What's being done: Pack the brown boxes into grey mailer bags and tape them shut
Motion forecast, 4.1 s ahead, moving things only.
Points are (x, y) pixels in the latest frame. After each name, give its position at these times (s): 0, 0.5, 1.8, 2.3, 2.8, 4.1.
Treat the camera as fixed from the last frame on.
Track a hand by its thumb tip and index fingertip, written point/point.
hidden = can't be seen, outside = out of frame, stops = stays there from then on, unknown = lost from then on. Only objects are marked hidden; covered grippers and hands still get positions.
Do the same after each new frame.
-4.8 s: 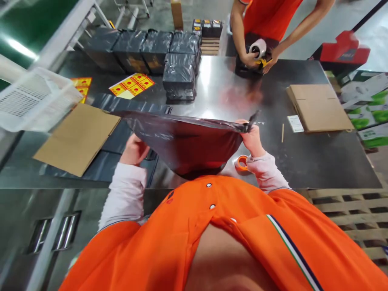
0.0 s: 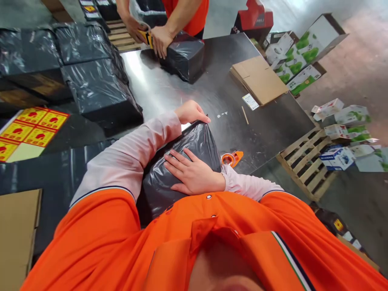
grey mailer bag with box inside: (179, 168) (175, 170) (176, 169) (174, 179) (168, 192) (177, 172)
right hand: (170, 187)/(163, 164) (170, 187)/(163, 165) (170, 186)/(163, 164) (170, 187)/(164, 164) (170, 187)/(169, 180) (169, 187)/(164, 163)

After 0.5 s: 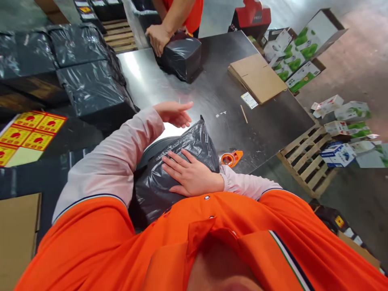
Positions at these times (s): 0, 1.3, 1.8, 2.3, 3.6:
grey mailer bag with box inside: (175, 171) (175, 170) (173, 181) (167, 193) (176, 173)
right hand: (170, 189)/(162, 166) (169, 188)/(162, 165) (169, 188)/(163, 166) (170, 189)/(168, 181) (169, 188)/(163, 165)

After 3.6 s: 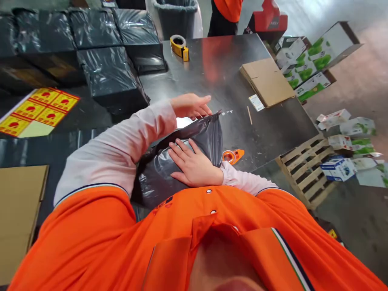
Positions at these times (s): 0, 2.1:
grey mailer bag with box inside: (179, 162) (174, 154)
left hand: (218, 105)/(211, 117) outside/(136, 284)
right hand: (170, 174)/(167, 152) (181, 163)/(176, 136)

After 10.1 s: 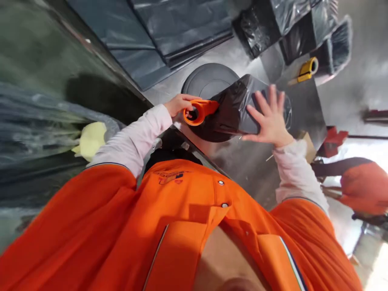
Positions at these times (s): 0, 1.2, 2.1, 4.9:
grey mailer bag with box inside: (246, 107) (230, 92) (232, 80) (217, 121)
orange tape dispenser: (199, 112) hidden (199, 125) (251, 69)
right hand: (247, 141)/(253, 105) (248, 96)/(252, 67) (226, 83)/(221, 36) (258, 127)/(250, 132)

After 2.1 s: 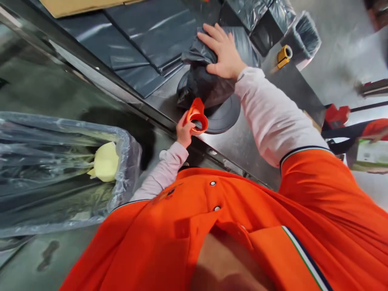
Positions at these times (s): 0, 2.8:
grey mailer bag with box inside: (215, 69) (212, 111)
orange tape dispenser: (196, 117) (230, 60)
left hand: (193, 121)/(191, 110) (225, 61)/(230, 57)
right hand: (210, 71)/(197, 35) (251, 109)/(245, 116)

